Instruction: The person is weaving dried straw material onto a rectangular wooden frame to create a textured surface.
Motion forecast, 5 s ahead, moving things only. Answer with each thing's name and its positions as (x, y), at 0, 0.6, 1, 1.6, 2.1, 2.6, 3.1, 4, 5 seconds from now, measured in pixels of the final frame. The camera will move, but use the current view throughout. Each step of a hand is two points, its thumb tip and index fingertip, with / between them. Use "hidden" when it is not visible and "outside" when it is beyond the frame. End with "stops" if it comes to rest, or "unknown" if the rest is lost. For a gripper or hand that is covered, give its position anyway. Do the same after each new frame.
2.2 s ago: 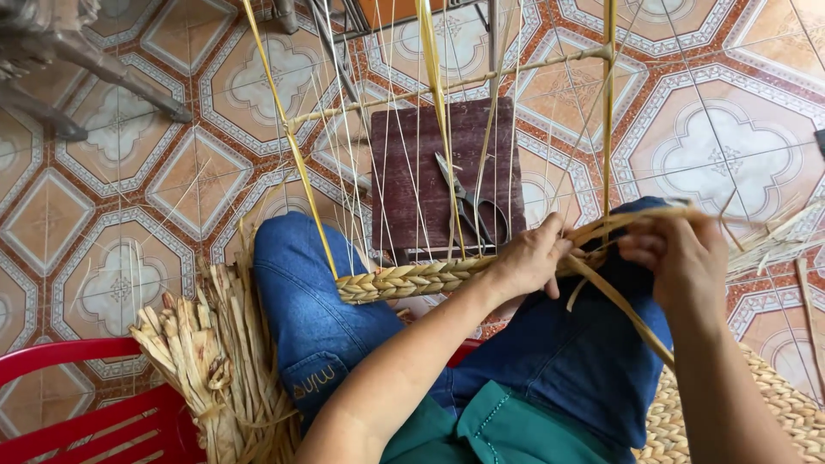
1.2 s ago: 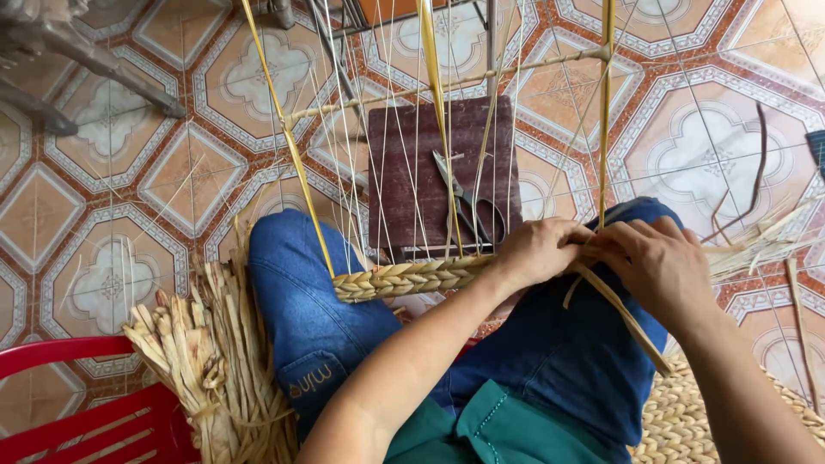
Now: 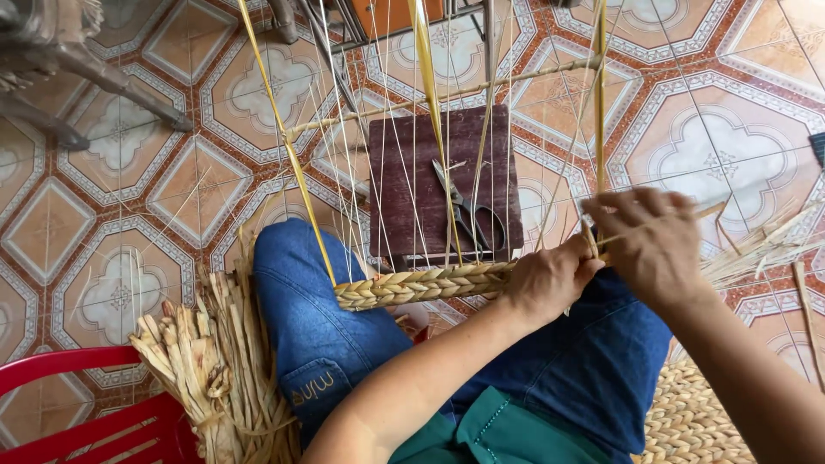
bunch of dried straw weaving strands: (596, 242) (611, 249) (616, 248) (652, 261) (633, 266) (585, 235) (591, 236) (576, 230) (593, 206)
left hand: (601, 261)/(588, 254) (589, 237)/(598, 232) (601, 214)/(594, 222) (604, 222)/(588, 217) (619, 251)/(617, 249) (604, 238)/(599, 239) (602, 252)/(604, 244) (576, 243)/(559, 238) (595, 239)/(581, 232)
right hand: (600, 225)/(594, 206) (607, 200)/(602, 193) (621, 200)/(619, 209) (821, 242)/(790, 247) (696, 281)/(689, 239) (621, 261)/(623, 254) (619, 246)/(613, 249) (614, 256)/(607, 227) (599, 235)/(602, 233)

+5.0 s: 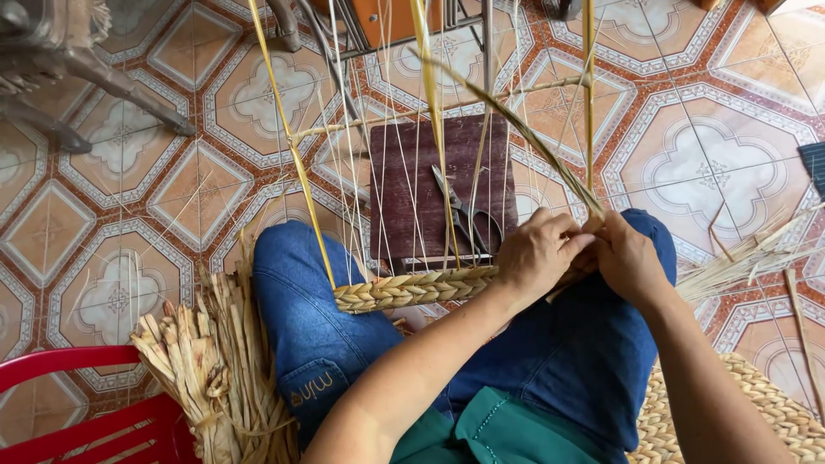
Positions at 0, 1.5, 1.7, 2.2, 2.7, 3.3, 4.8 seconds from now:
bunch of dried straw weaving strands: (586, 206) (561, 239) (552, 247) (542, 263) (545, 241) (553, 229) (534, 287)
left hand: (588, 237)/(575, 231) (559, 244)/(573, 199) (535, 241)/(526, 239) (541, 278)/(525, 249) (555, 224)/(538, 224) (559, 229)/(556, 230) (437, 383)/(430, 376)
right hand: (593, 235)/(595, 232) (577, 241)/(566, 230) (574, 240)/(574, 229) (571, 235)/(571, 226) (560, 248)/(556, 234) (568, 236)/(570, 234) (586, 231)/(594, 228)

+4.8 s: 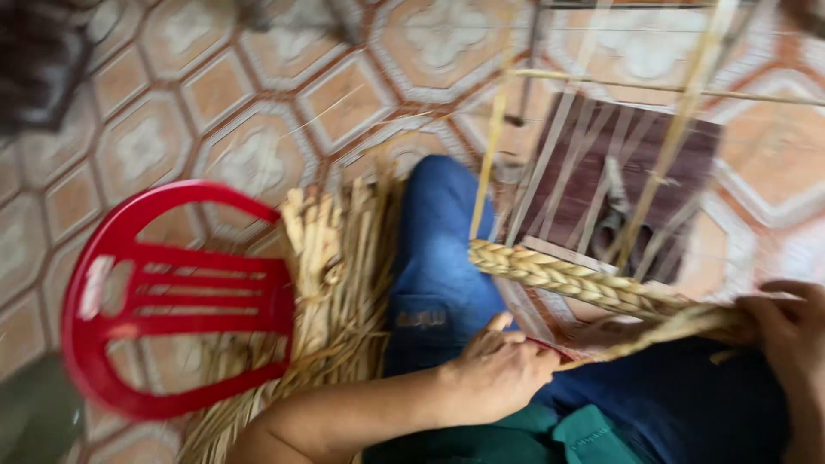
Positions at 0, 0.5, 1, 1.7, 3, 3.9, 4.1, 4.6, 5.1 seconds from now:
bunch of dried straw weaving strands: (670, 329) (662, 323) (655, 319) (720, 326) (686, 300) (695, 258) (697, 263) (698, 269) (675, 264)
single dried straw strand: hidden (315, 257) (250, 193) (494, 292) (500, 277) (478, 313) (474, 311) (475, 306) (430, 302)
left hand: (543, 371)/(536, 361) (347, 232)/(340, 238) (280, 136)/(296, 145) (737, 318)/(740, 312) (698, 291)/(689, 287) (700, 290)/(684, 294) (749, 276)/(732, 281) (723, 289)/(738, 231) (690, 299)/(697, 289)

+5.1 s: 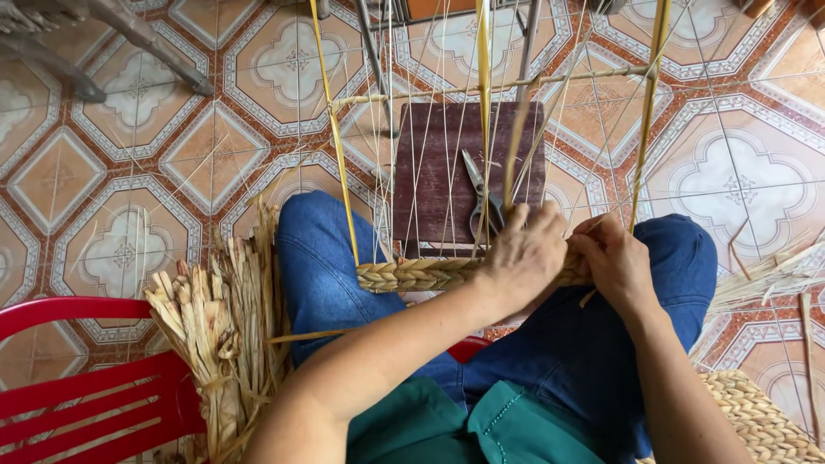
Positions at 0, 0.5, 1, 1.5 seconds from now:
bunch of dried straw weaving strands: (535, 226) (557, 264) (542, 248) (538, 200)
single dried straw strand: (335, 334) (429, 255) (433, 183) (447, 147)
left hand: (552, 253)/(555, 242) (553, 289)/(545, 228) (543, 248)/(538, 240) (554, 230)/(557, 232)
right hand: (575, 237)/(579, 237) (578, 237)/(581, 227) (559, 255)/(560, 244) (570, 244)/(570, 236)

